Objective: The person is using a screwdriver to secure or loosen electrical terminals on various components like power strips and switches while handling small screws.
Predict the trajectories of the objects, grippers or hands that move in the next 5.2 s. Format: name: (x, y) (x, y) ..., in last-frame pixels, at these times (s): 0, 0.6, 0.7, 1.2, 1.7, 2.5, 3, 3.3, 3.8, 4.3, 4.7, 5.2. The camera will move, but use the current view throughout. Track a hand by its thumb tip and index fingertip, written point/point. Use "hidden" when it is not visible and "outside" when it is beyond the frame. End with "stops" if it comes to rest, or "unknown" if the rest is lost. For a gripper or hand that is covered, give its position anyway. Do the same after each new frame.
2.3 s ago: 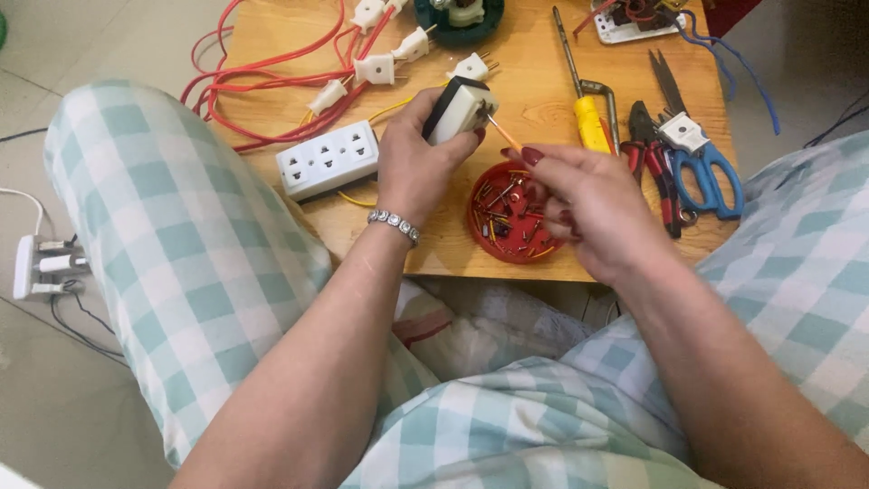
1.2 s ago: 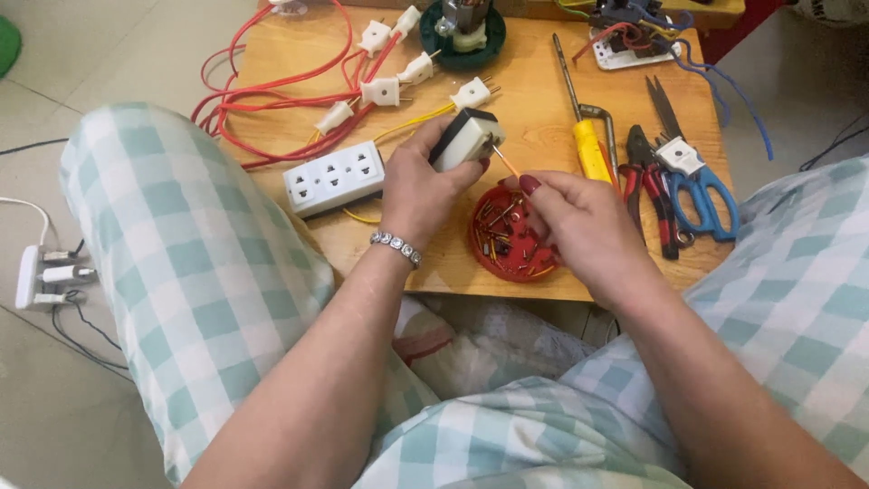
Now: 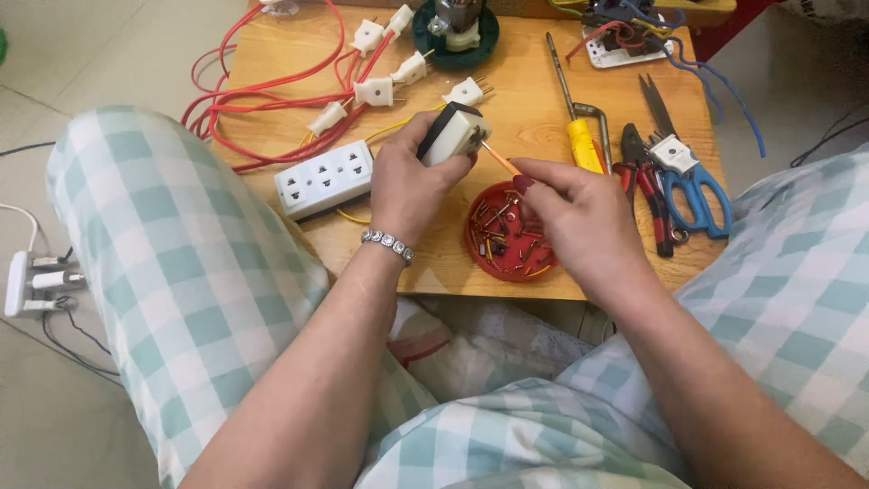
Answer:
cream and black socket box with yellow cord: (452, 136) (458, 137) (459, 134) (462, 135) (460, 127) (488, 150) (483, 139) (483, 138) (489, 136) (479, 128) (438, 126) (427, 128)
small orange screwdriver: (513, 171) (526, 183) (522, 174) (523, 173) (524, 174) (552, 157) (540, 140) (539, 141) (545, 143) (561, 157) (550, 170) (505, 223)
left hand: (473, 157)/(456, 122) (479, 159)/(459, 124) (482, 155)/(462, 119) (483, 157)/(465, 122) (476, 152)/(459, 115) (479, 173)/(491, 126) (475, 156)/(478, 117) (474, 156)/(479, 115) (480, 154)/(491, 113) (486, 152)/(474, 113) (414, 103)/(428, 118) (391, 114)/(423, 130)
right hand: (530, 200)/(507, 168) (535, 175)/(533, 181) (521, 193)/(514, 168) (543, 167)/(502, 165) (534, 164)/(495, 172) (539, 140)/(532, 152) (536, 158)/(520, 144) (538, 159)/(521, 147) (541, 168)/(521, 134) (543, 133)/(525, 132) (539, 199)/(532, 189) (504, 250)/(493, 229)

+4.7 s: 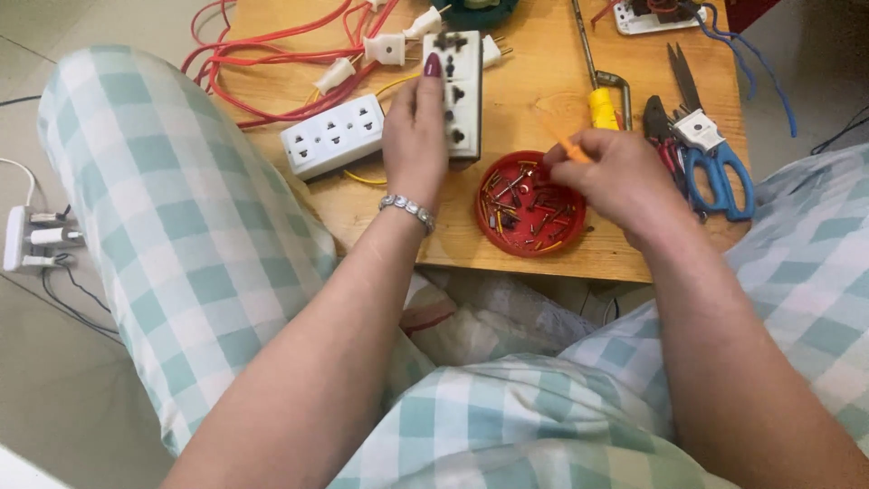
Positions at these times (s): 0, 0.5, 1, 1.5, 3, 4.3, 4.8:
cream and black socket box with yellow cord: (455, 95) (443, 97) (445, 96) (445, 96) (506, 112) (567, 100) (566, 97)
small orange screwdriver: (570, 147) (520, 201) (552, 160) (536, 173) (562, 138) hidden (595, 105)
left hand: (432, 67)/(444, 88) (406, 80)/(439, 99) (407, 77)/(442, 98) (406, 72)/(444, 101) (489, 93)/(490, 92) (552, 130)/(556, 95) (549, 129)/(557, 98)
right hand: (557, 177)/(550, 167) (518, 229)/(506, 208) (552, 182)/(546, 177) (535, 202)/(531, 191) (562, 113)/(547, 134) (637, 79)/(589, 103) (634, 81)/(588, 104)

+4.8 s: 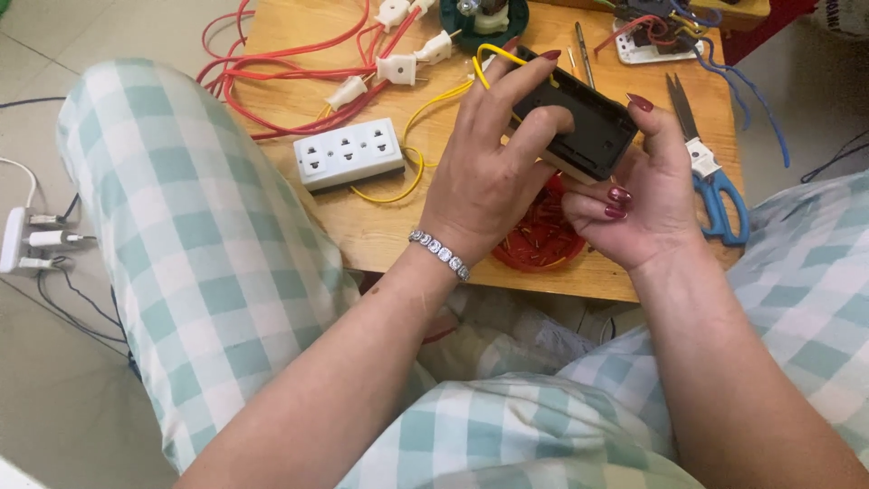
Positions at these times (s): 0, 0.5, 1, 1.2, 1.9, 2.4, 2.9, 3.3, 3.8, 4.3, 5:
cream and black socket box with yellow cord: (570, 120) (568, 119) (500, 73) (461, 79) (473, 87) (500, 95) (501, 94) (497, 97) (495, 104) stops
small orange screwdriver: (597, 129) (595, 126) (582, 125) (553, 121) (540, 151) (540, 160) (535, 162) (543, 175) (535, 174) stops
left hand: (552, 149)/(561, 121) (550, 150)/(558, 120) (492, 105)/(470, 69) (468, 96)/(446, 94) (483, 112)/(454, 88) (494, 133)/(474, 89) (492, 130)/(475, 90) (489, 131)/(473, 87) (492, 136)/(473, 97) (491, 138)/(473, 101) (493, 141)/(466, 102)
right hand: (636, 107)/(591, 127) (634, 106)/(592, 122) (657, 85)/(560, 108) (569, 152)/(536, 120) (554, 174)/(535, 142) (565, 178)/(540, 161) (550, 174)/(534, 169) (538, 200)/(540, 163) (547, 190)/(534, 169) (550, 189)/(529, 172) (543, 190)/(524, 169)

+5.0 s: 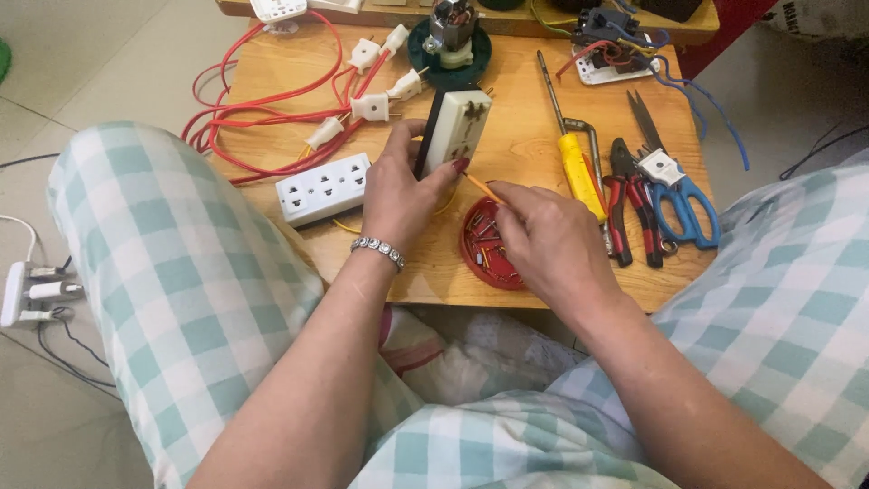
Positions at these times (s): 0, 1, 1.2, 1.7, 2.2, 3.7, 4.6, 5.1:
right hand: (506, 210)/(488, 192) (504, 214)/(488, 193) (507, 198)/(498, 203) (504, 221)/(486, 195) (499, 222)/(481, 187) (497, 208)/(472, 179) (497, 220)/(478, 185) (501, 208)/(485, 194)

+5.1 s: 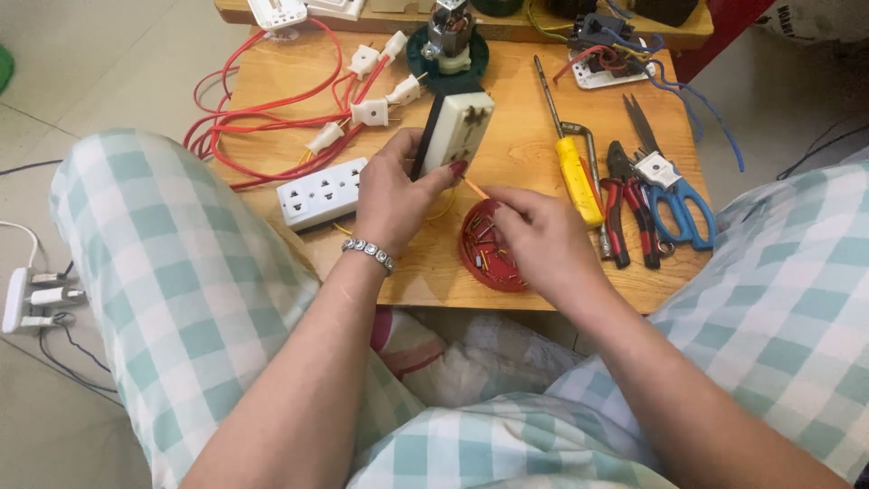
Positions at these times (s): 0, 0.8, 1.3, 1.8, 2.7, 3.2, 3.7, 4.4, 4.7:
cream and black socket box with yellow cord: (454, 137) (450, 140) (449, 141) (454, 147) (450, 142) (434, 144) (465, 154) (480, 149) (480, 149)
small orange screwdriver: (489, 200) (486, 204) (480, 201) (493, 220) (484, 206) (530, 128) (506, 206) (523, 187) (522, 190)
left hand: (462, 173)/(438, 143) (460, 177)/(439, 149) (454, 173)/(434, 144) (453, 183)/(439, 154) (456, 175)/(436, 150) (446, 154)/(430, 153) (462, 155)/(453, 155) (467, 155)/(458, 153) (475, 160)/(461, 151)
right hand: (499, 214)/(484, 200) (494, 220)/(484, 200) (492, 214)/(475, 198) (494, 212)/(470, 216) (483, 202)/(466, 205) (503, 145)/(503, 142) (479, 160)/(480, 179) (495, 141)/(507, 169) (496, 146)/(507, 171)

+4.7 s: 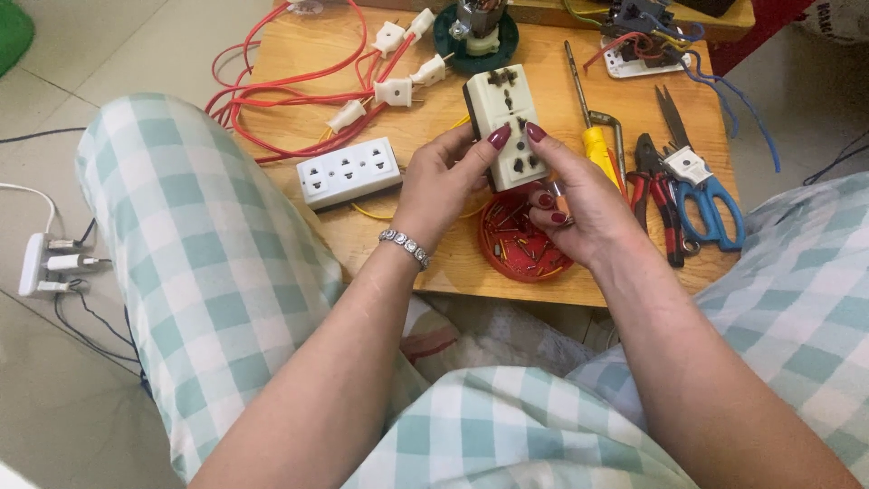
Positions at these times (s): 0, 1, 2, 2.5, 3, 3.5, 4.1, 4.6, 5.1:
cream and black socket box with yellow cord: (506, 126) (491, 134) (481, 151) (517, 113) (508, 116) (429, 72) (390, 84) (384, 77) (372, 67)
left hand: (501, 137)/(485, 129) (481, 133)/(490, 150) (454, 127)/(466, 142) (461, 124)/(480, 152) (520, 143)/(485, 123) (448, 104)/(408, 82) (392, 97)/(366, 92) (406, 112)/(386, 90) (473, 157)/(450, 101)
right hand: (526, 121)/(535, 150) (510, 134)/(512, 152) (505, 151)/(504, 165) (531, 121)/(537, 147) (535, 120)/(537, 144) (542, 133)/(518, 137) (540, 136)/(515, 137) (533, 144)/(510, 142) (526, 152)/(505, 147)

